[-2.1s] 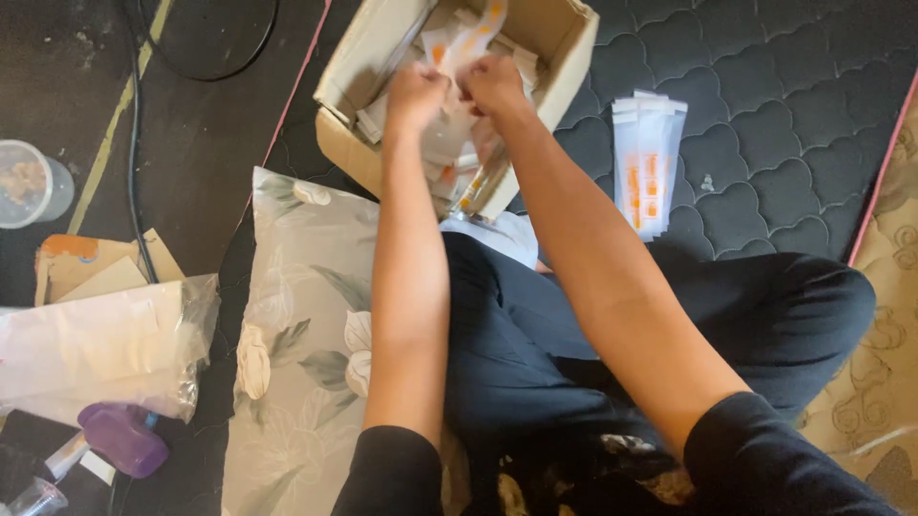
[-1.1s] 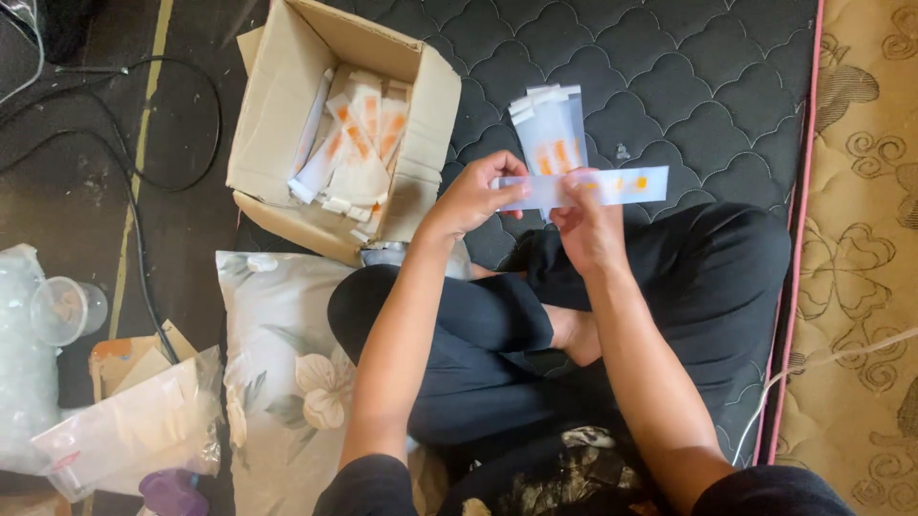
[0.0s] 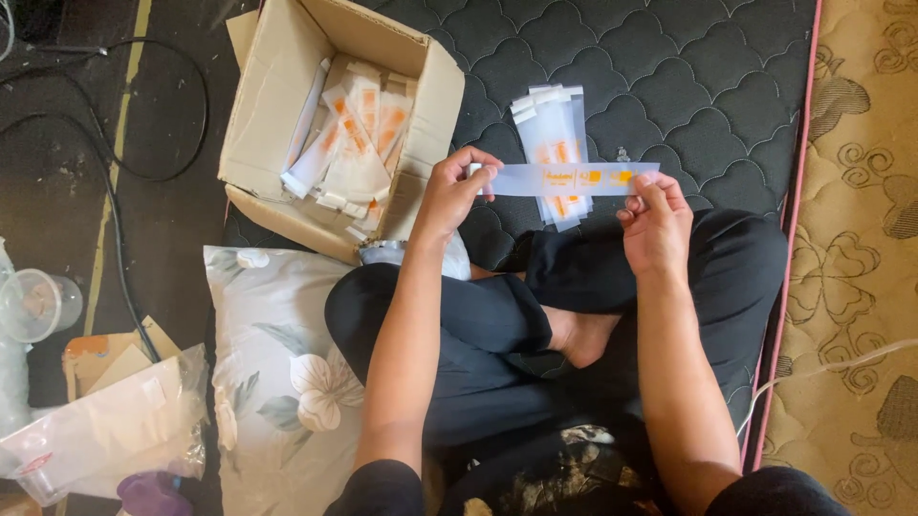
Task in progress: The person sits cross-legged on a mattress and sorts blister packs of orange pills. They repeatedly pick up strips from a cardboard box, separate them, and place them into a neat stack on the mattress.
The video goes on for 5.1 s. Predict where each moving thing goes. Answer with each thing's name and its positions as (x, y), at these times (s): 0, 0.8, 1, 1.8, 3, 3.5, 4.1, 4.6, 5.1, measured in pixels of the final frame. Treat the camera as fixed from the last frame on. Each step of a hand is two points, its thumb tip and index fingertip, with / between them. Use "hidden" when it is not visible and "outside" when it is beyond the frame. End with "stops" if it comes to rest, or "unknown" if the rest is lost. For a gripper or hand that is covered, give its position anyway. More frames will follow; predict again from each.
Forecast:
translucent plastic sleeve with orange print: (565, 179) (571, 184) (577, 187) (545, 214) (523, 233) (524, 232) (543, 197) (604, 206) (596, 190)
left hand: (493, 171)/(498, 167) (497, 179)/(502, 175) (500, 184)/(504, 181) (530, 180)/(532, 175) (503, 166)/(503, 163) (504, 164)/(504, 163) (491, 161)/(488, 137) (548, 207)/(546, 198) (508, 186)/(515, 184)
right hand: (641, 178)/(645, 179) (644, 183)/(649, 183) (654, 183)/(657, 184) (541, 213)/(550, 198) (521, 282)/(522, 270) (522, 280)/(523, 269) (580, 243)/(587, 235) (562, 199)/(568, 200) (597, 189)/(601, 189)

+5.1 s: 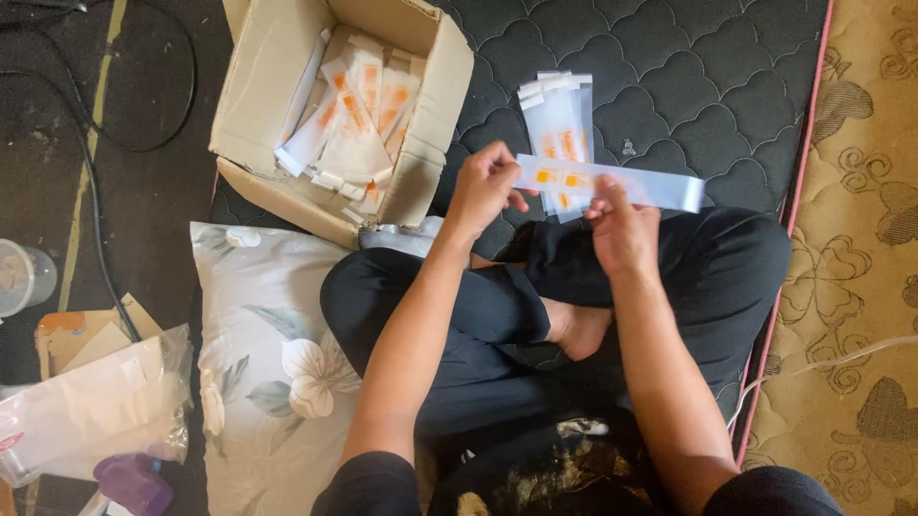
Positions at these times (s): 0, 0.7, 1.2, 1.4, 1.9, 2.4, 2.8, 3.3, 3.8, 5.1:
translucent plastic sleeve with orange print: (605, 182) (594, 173) (596, 175) (594, 166) (589, 168) (599, 184) (549, 192) (535, 199) (534, 202) (559, 229)
left hand: (517, 174)/(524, 172) (506, 174)/(508, 162) (507, 161)/(513, 156) (501, 156)/(507, 151) (500, 160)/(505, 157) (543, 197)/(552, 184) (536, 163)/(535, 160) (523, 149)/(520, 147) (521, 151)/(520, 149) (532, 213)/(539, 225)
right hand: (604, 181)/(608, 181) (647, 177)/(648, 181) (647, 178)/(650, 181) (647, 167)/(650, 169) (644, 167)/(647, 170) (614, 171)/(618, 164) (545, 201)/(555, 181) (538, 274)/(545, 252) (540, 282)/(542, 260) (568, 237)/(575, 234)

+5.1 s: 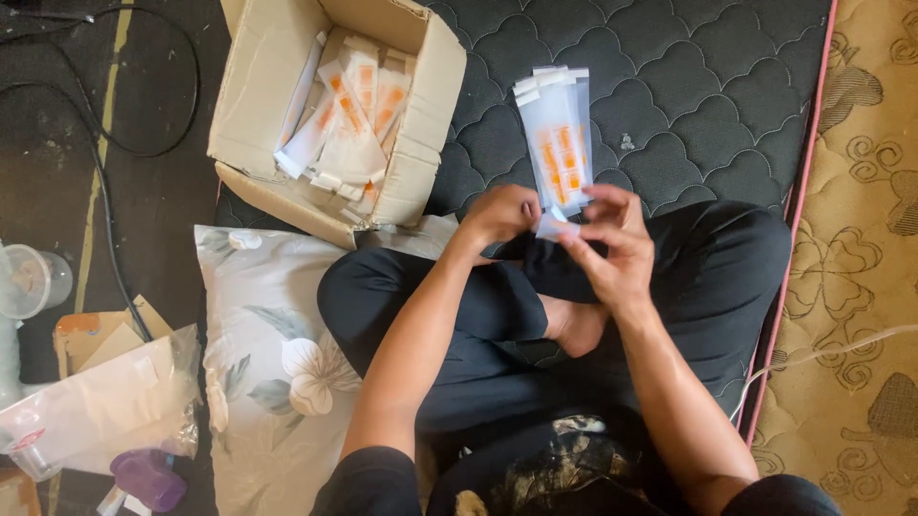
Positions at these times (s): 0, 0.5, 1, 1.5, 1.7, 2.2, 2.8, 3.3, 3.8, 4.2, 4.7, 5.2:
translucent plastic sleeve with orange print: (555, 226) (557, 206) (527, 223) (526, 219) (525, 220) (525, 219) (540, 192) (620, 207) (596, 169) (581, 158) stops
left hand: (530, 211)/(537, 223) (546, 181)/(544, 164) (511, 150)/(509, 147) (510, 146)/(508, 142) (508, 146)/(506, 142) (508, 144)/(506, 139) (495, 135)/(496, 130) (548, 180)/(546, 172) (509, 160)/(514, 158) (493, 157)/(496, 153) stops
right hand: (561, 234)/(568, 232) (572, 192)/(558, 189) (535, 236)/(524, 235) (543, 278)/(532, 278) (541, 277)/(530, 277) (539, 276)/(529, 277) (562, 256)/(571, 249) (587, 200)/(586, 211) (601, 172)/(601, 171) (638, 163)/(639, 167) stops

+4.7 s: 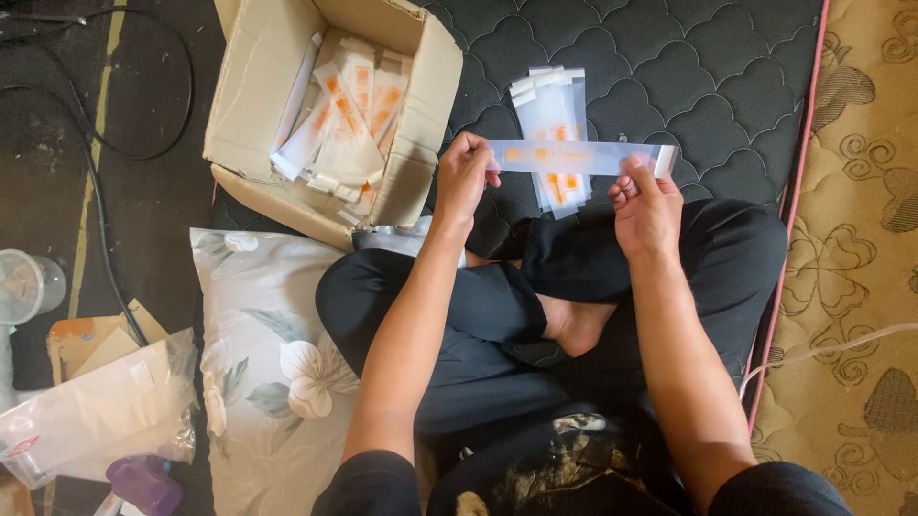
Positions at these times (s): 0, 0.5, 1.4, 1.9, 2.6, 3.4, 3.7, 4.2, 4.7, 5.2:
translucent plastic sleeve with orange print: (578, 158) (577, 158) (594, 188) (534, 207) (525, 211) (525, 208) (525, 209) (573, 170) (609, 196) (565, 165)
left hand: (493, 157)/(495, 152) (492, 157)/(495, 151) (537, 217)/(553, 188) (519, 153)/(520, 154) (510, 152)/(511, 158) (509, 151)/(510, 156) (509, 151)/(510, 157) (507, 153)/(505, 148) (554, 182)/(552, 178) (493, 163)/(496, 160)
right hand: (633, 162)/(636, 164) (632, 162)/(635, 164) (610, 160)/(618, 155) (529, 206)/(536, 187) (520, 280)/(519, 272) (520, 278)/(520, 269) (521, 278)/(521, 268) (627, 204)/(633, 202) (557, 181)/(563, 186) (609, 165)/(614, 169)

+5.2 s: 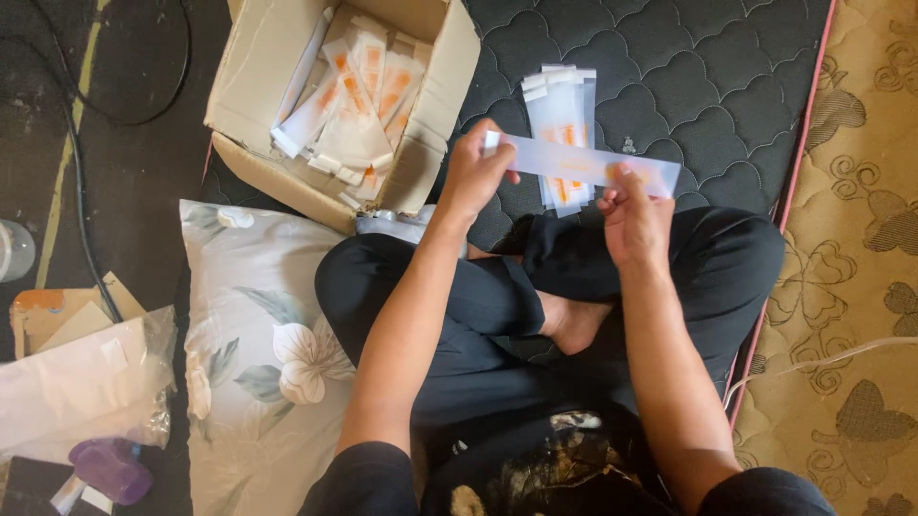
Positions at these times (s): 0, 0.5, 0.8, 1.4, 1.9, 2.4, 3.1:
translucent plastic sleeve with orange print: (581, 163) (568, 157) (566, 156) (565, 156) (605, 184) (556, 180) (536, 211)
left hand: (510, 155)/(514, 152) (500, 148)/(501, 145) (500, 147)/(500, 143) (500, 145)/(501, 141) (546, 211)/(551, 196) (542, 147)/(541, 151) (530, 135)/(529, 141)
right hand: (622, 167)/(626, 171) (646, 165)/(648, 168) (644, 167)/(646, 169) (642, 171)/(645, 171) (662, 149)/(667, 148) (557, 187)/(563, 175) (533, 265)/(529, 263)

